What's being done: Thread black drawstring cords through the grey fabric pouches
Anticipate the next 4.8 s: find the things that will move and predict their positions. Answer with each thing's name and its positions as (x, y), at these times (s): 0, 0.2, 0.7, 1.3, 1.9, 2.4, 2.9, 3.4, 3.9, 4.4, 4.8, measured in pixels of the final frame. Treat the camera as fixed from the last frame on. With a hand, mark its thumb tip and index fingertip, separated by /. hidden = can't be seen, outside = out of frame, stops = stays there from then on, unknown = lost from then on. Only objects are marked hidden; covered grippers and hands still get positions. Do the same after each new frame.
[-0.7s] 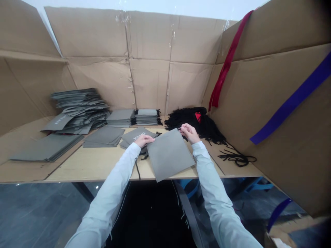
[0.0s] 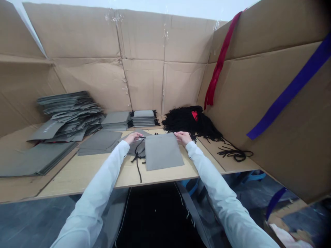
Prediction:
grey fabric pouch: (163, 152) (166, 153) (166, 153) (165, 150) (164, 147) (167, 149) (167, 150) (168, 149) (168, 149) (169, 148) (170, 146)
thin metal threading needle: (174, 134) (173, 135) (174, 137) (176, 135) (177, 132) (173, 134) (174, 135) (175, 135) (175, 135) (176, 134) (154, 140)
left hand: (141, 135)/(143, 136) (139, 140)/(141, 140) (137, 143)/(138, 142) (138, 140)/(137, 140) (135, 134)/(135, 134) (140, 139)/(139, 138) (136, 140)/(135, 139) (137, 140)/(136, 139) (135, 140)/(136, 138) (138, 142)/(137, 140) (142, 148)/(142, 146)

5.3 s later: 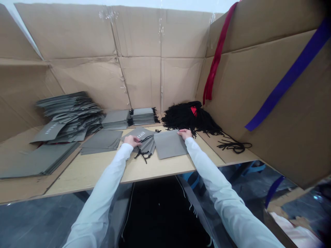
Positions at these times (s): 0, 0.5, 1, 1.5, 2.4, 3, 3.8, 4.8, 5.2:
grey fabric pouch: (171, 144) (168, 147) (175, 146) (176, 147) (176, 147) (167, 150) stops
black drawstring cord: (140, 144) (135, 142) (140, 138) (135, 139) (131, 137) (132, 145) (136, 144) stops
thin metal threading needle: (153, 136) (154, 135) hidden hidden hidden (142, 135) (141, 136) stops
left hand: (141, 145)/(139, 142) (134, 146)/(137, 140) (143, 143)/(141, 143) (133, 139)/(135, 133) (122, 130)/(124, 131) (126, 130)/(128, 133) (135, 137)/(137, 138) (135, 137)/(134, 136) (136, 137)/(137, 138)
right hand: (177, 133)/(179, 132) (159, 137)/(158, 136) (151, 140)/(148, 140) (151, 138)/(149, 138) (151, 138)/(149, 138) (143, 136)/(141, 135) (144, 135)/(142, 135) (142, 137)/(141, 136) (143, 139)/(141, 135)

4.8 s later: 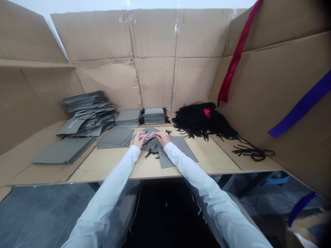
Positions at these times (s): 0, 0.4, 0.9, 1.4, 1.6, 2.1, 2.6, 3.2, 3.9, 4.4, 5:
grey fabric pouch: (177, 151) (176, 151) (168, 154) (166, 156) (166, 155) (164, 151) (170, 153) (171, 151) (168, 147) (168, 145) (168, 143)
black drawstring cord: (148, 141) (146, 141) (146, 143) (147, 142) (147, 142) (142, 144) (143, 143) (139, 144) (143, 135) (144, 132) (145, 129)
thin metal threading needle: (152, 135) (151, 136) (152, 137) (153, 138) (152, 137) (173, 134) (177, 137) (180, 135) (181, 134) stops
left hand: (147, 135)/(145, 134) (148, 135)/(148, 136) (149, 137)/(150, 136) (152, 139)/(152, 137) (152, 139)/(151, 136) (147, 136)/(147, 134) (140, 132)/(142, 134) (153, 143)/(154, 141) (152, 133)/(154, 133) unknown
right hand: (154, 135)/(152, 135) (154, 138)/(153, 134) (157, 138)/(156, 137) (155, 139)/(154, 137) (155, 137)/(154, 135) (175, 136)/(173, 135) (178, 138)/(177, 138) (179, 136)/(180, 137) unknown

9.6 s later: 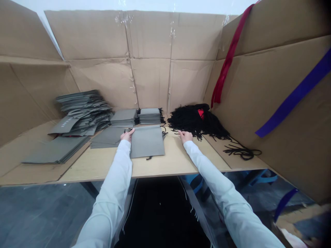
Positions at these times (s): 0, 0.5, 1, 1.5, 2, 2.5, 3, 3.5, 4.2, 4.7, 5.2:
thin metal threading needle: (175, 132) (170, 138) (171, 138) (172, 139) (173, 139) (174, 142) (173, 141) (174, 141) (175, 142) stops
right hand: (179, 130)/(178, 134) (166, 128)/(168, 130) (167, 130)/(168, 130) (167, 130)/(169, 131) (169, 129)/(171, 129) (172, 128)/(171, 127) (169, 130)/(170, 127) (171, 129)/(171, 127) (173, 129)/(171, 128) (176, 127)/(174, 128) (178, 128)/(176, 127)

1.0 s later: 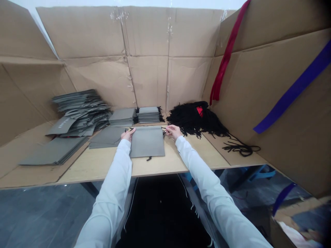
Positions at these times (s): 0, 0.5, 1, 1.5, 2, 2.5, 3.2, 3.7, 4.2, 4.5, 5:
thin metal threading needle: (170, 137) (171, 137) (172, 138) (173, 140) (173, 140) (173, 140) (174, 141) (176, 140) stops
right hand: (166, 129)/(167, 128) (166, 129)/(168, 129) (168, 128)/(170, 128) (171, 127)/(170, 126) (168, 129)/(169, 126) (170, 128)/(170, 126) (172, 127)/(170, 127) (175, 126)/(173, 126) stops

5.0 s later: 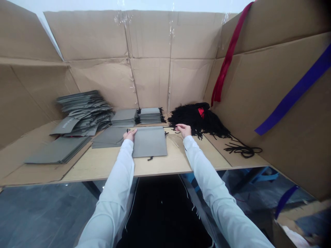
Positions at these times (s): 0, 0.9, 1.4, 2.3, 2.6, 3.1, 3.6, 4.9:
grey fabric pouch: (150, 142) (150, 142) (149, 146) (154, 150) (155, 151) (172, 137) (165, 124) (168, 123)
black drawstring cord: (170, 127) (170, 127) (171, 129) (162, 114) (164, 114) (163, 105) (161, 106) (156, 116)
left hand: (137, 129)/(129, 134) (137, 131)/(134, 132) (136, 134)/(128, 135) (160, 118)/(160, 117) (161, 119)/(164, 113) (163, 111)/(161, 109) (163, 110)/(160, 110) (157, 114)/(155, 115)
right hand: (177, 126)/(175, 126) (175, 127)/(175, 126) (178, 127)/(177, 126) (165, 109)/(165, 109) (165, 109)/(165, 108) (162, 101)/(161, 100) (162, 105)/(161, 105) (158, 116)/(155, 115)

